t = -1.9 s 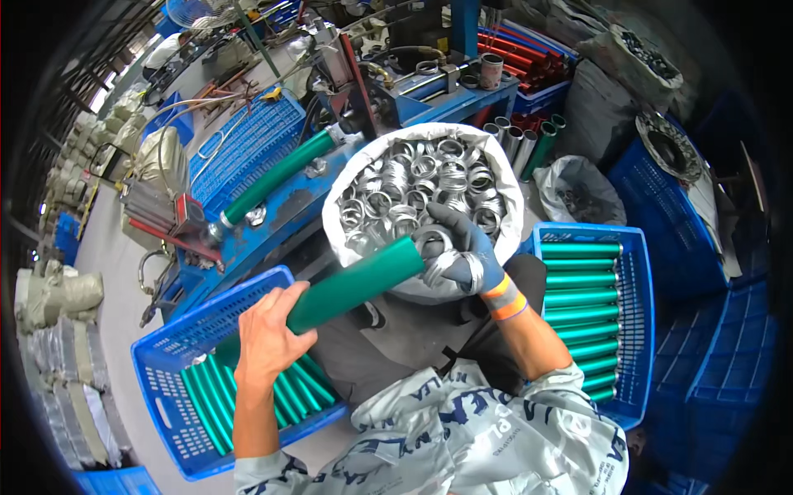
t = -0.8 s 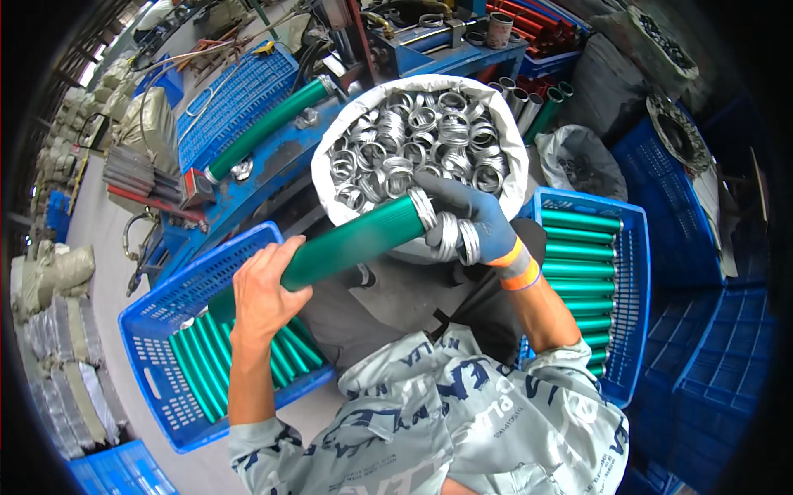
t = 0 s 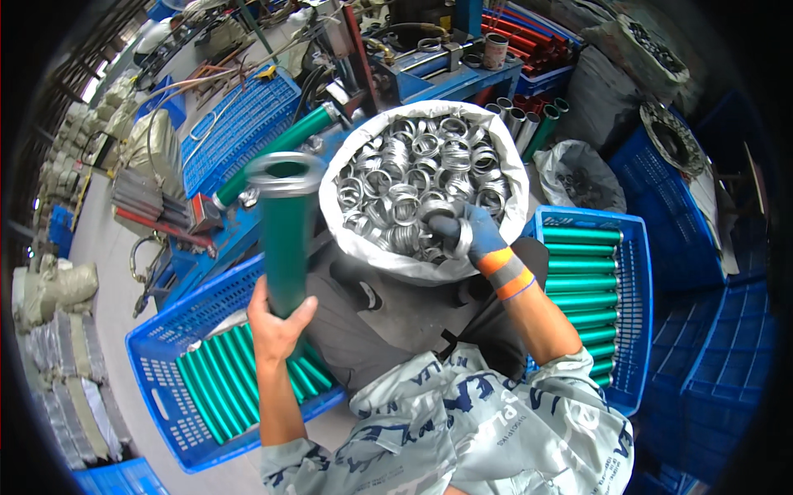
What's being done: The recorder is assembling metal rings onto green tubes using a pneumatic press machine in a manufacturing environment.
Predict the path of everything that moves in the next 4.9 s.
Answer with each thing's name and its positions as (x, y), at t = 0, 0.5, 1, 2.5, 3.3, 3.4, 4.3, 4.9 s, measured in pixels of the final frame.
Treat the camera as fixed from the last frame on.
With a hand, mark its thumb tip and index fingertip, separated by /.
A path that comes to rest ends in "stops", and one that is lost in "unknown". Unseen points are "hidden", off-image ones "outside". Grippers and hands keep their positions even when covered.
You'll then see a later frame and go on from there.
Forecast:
green tube: (285, 254) (309, 274) (305, 275) (240, 258) (272, 154) (273, 156) (254, 162) (263, 152)
green tube: (273, 151) (273, 151) (273, 151) (257, 145) (583, 96) (575, 98) (649, 237) (574, 271)
bunch of metal rings: (449, 228) (431, 231) (456, 260) hidden hidden hidden hidden hidden
threaded metal ring: (285, 173) (186, 305) (186, 316) (177, 306) (211, 203) (214, 204) hidden hidden
left hand: (314, 299)/(292, 270) (256, 289)/(269, 263) (270, 290)/(275, 266) (230, 284)/(243, 270) (266, 155)/(275, 161) (266, 156)/(276, 162) (245, 168)/(251, 168) (258, 208)/(263, 211)
right hand: (433, 220)/(430, 222) (445, 243)/(422, 201) (431, 259)/(414, 207) (305, 136)/(294, 119) (568, 201)/(567, 167) (559, 204)/(560, 171) (589, 266)/(595, 261) (559, 251)/(547, 269)

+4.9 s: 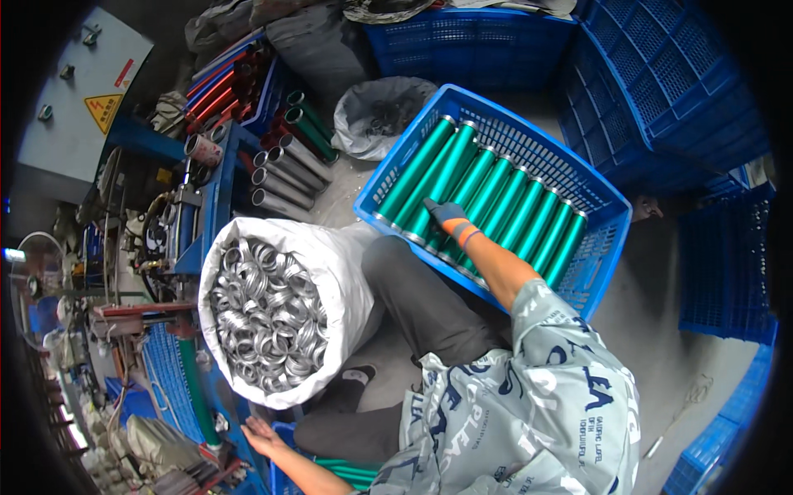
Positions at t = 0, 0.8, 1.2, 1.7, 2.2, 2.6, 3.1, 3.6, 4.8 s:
green tube: hidden (353, 449) (351, 453) (344, 485) (277, 467) (296, 465) (308, 470) (307, 463) (287, 468)
threaded metal ring: hidden hidden hidden hidden (298, 359) (286, 379) (291, 405) (276, 414) outside
left hand: (242, 421)/(248, 416) (381, 461)/(382, 474) (380, 447)/(385, 460) (359, 463)/(365, 468) (303, 479)/(277, 481) (313, 478)/(283, 467) (323, 476)/(293, 463) (326, 469)/(295, 460) outside/(276, 476)
right hand: (432, 199)/(442, 218) (345, 203)/(330, 196) (310, 358)/(278, 352) (312, 338)/(292, 331) (304, 335)/(294, 340) (280, 374)/(264, 357) (301, 428)/(265, 389) (281, 416)/(242, 388) (281, 432)/(247, 389)

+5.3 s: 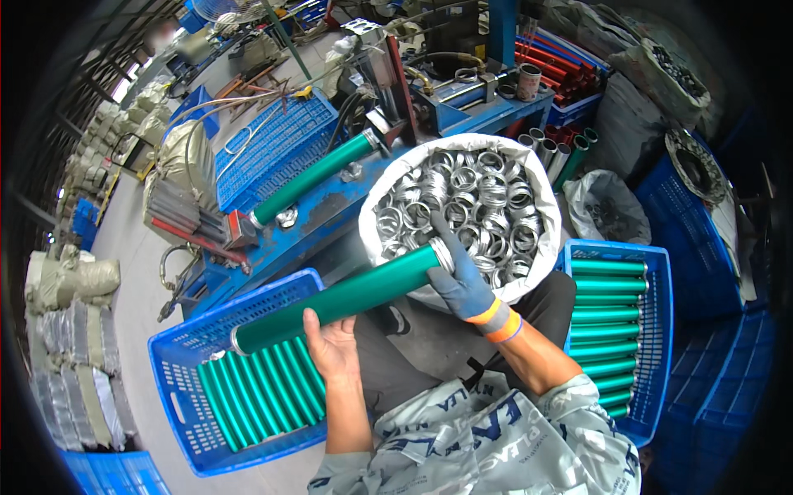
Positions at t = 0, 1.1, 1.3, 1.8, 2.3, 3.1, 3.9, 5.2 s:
green tube: (312, 176) (297, 174) (326, 62) (632, 168) (635, 190) (614, 341) hidden hidden
green tube: (339, 301) (275, 268) (291, 236) (304, 178) (305, 179) (306, 172) stops
green tube: hidden hidden hidden hidden hidden hidden (291, 359) (261, 350)
threaded metal ring: (255, 219) (237, 210) (274, 176) (652, 27) (652, 66) (663, 325) hidden hidden
threaded metal ring: (235, 340) (219, 322) (228, 285) (244, 226) (248, 225) hidden hidden (250, 216)
threaded metal ring: (442, 255) (339, 220) (375, 196) (368, 140) (371, 141) hidden hidden (367, 136)
left hand: (306, 314)/(317, 294) (262, 293)/(276, 281) (278, 256)/(289, 246) (298, 179)/(308, 185) (300, 175)/(311, 186) (287, 255)/(295, 254) (300, 367)/(280, 372) (283, 347)/(267, 346)
right hand: (424, 281)/(432, 223) (333, 163)/(323, 138) (342, 128)/(348, 94) (612, 230)/(596, 196) (612, 256)/(602, 233) (602, 340)/(594, 352) (579, 258)/(581, 247) (456, 268)/(467, 252)

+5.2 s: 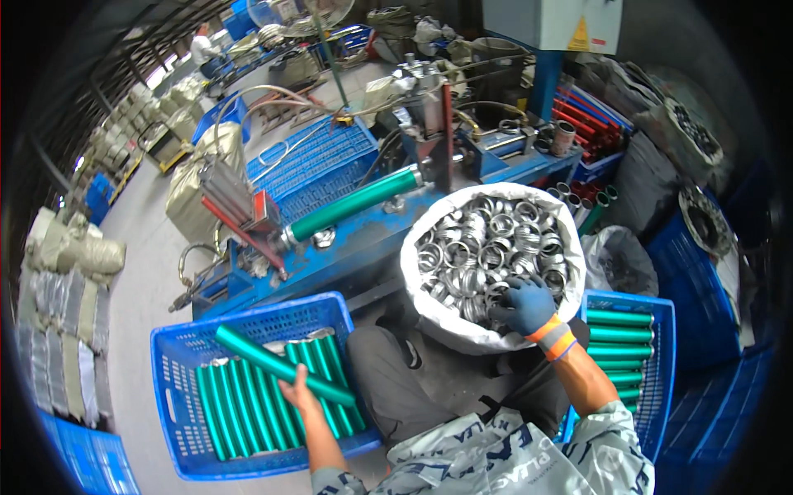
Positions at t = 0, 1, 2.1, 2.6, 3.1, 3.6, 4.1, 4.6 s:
green tube: (285, 368) (437, 337) (415, 353) (435, 340) (407, 342) (404, 346) (379, 339) (318, 346)
threaded metal ring: hidden (529, 306) (503, 311) (464, 306) (269, 348) (265, 364) (263, 367) (246, 395)
threaded metal ring: hidden hidden hidden hidden (515, 306) (492, 320) (460, 307) (385, 300)
left hand: (310, 369)/(292, 364) (423, 355)/(425, 321) (416, 365)/(421, 331) (424, 378)/(413, 340) (358, 348)/(375, 327) (366, 356)/(375, 334) (342, 350)/(354, 328) (292, 369)/(302, 351)
right hand: (497, 316)/(508, 302) (548, 308)/(516, 283) (493, 324)/(498, 279) (526, 312)/(536, 306) (548, 313)/(526, 301) (517, 331)/(511, 297) (492, 315)/(481, 284) (346, 192)/(351, 155)

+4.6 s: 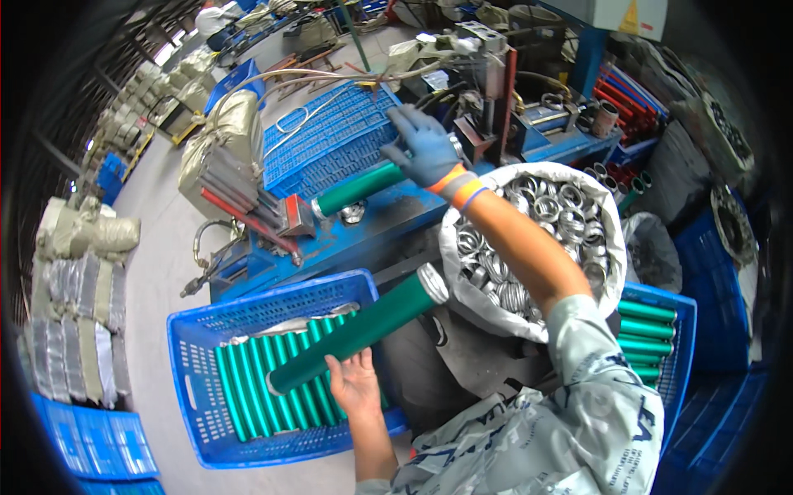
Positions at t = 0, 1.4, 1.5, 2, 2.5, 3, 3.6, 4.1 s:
green tube: (378, 181) (691, 266) (696, 299) (634, 423) (642, 372) (637, 351) hidden hidden
green tube: (357, 334) (385, 173) stops
green tube: hidden hidden hidden hidden hidden hidden (346, 366) (327, 365)
threaded metal ring: (317, 208) (724, 174) (738, 214) (683, 407) (691, 379) hidden hidden hidden
threaded metal ring: hidden (630, 362) (633, 378) (585, 434) (599, 364) hidden hidden hidden
threaded metal ring: (273, 382) (309, 209) (316, 208) stops
threaded metal ring: (432, 283) (456, 143) stops
left hand: (327, 359)/(338, 339) (384, 180)/(389, 192) (390, 201)/(392, 208) (368, 289)/(361, 285) (382, 281)/(374, 278) (388, 284)/(379, 279) (353, 343)/(340, 345) (355, 379)/(343, 383)
right hand: (391, 160)/(398, 118) (666, 317)/(674, 298) (672, 333)/(682, 319) (634, 412)/(627, 427) (643, 368)/(632, 372) (647, 342)/(648, 347) (531, 295)/(529, 279) (541, 295)/(536, 284)

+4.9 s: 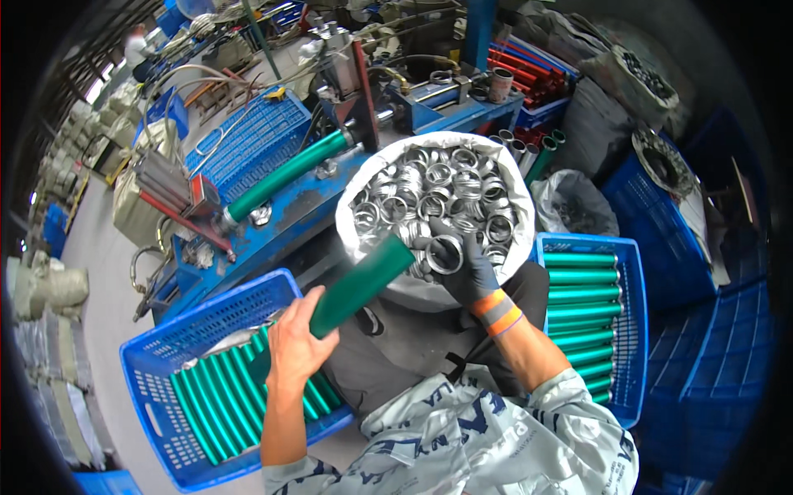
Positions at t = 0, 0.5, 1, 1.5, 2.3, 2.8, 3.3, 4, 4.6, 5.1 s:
green tube: (286, 171) (286, 171) (286, 171) (286, 171) (286, 171) (286, 171) (286, 171) (286, 171) (276, 174) (281, 89)
green tube: (337, 303) (352, 323) (361, 313) (278, 328) (332, 310) (334, 311) (313, 295) (299, 301) (269, 290) (280, 257)
threaded metal ring: (229, 217) (229, 217) (229, 217) (229, 217) (229, 217) (229, 217) (229, 217) (229, 217) (223, 217) (204, 57)
threaded metal ring: (444, 254) (439, 269) (435, 257) (143, 291) (220, 341) (223, 351) (236, 347) (215, 349) (201, 347) (200, 305)
threaded metal ring: hidden hidden hidden hidden (438, 270) (434, 273) (380, 254) (385, 242) (331, 236) (358, 208)
left hand: (328, 328)/(316, 289) (350, 343)/(347, 299) (356, 335)/(349, 293) (283, 327)/(274, 300) (291, 320)/(306, 296) (301, 324)/(307, 300) (274, 319)/(287, 292) (279, 313)/(285, 292) (239, 321)/(251, 296) (265, 271)/(268, 260)
right hand: (475, 231)/(432, 221) (427, 288)/(430, 233) (441, 261)/(436, 221) (451, 255)/(453, 239) (449, 266)/(433, 234) (420, 292)/(429, 236) (416, 252)/(405, 196) (369, 247)/(374, 205) (304, 169)/(304, 139) (330, 129)/(330, 99)

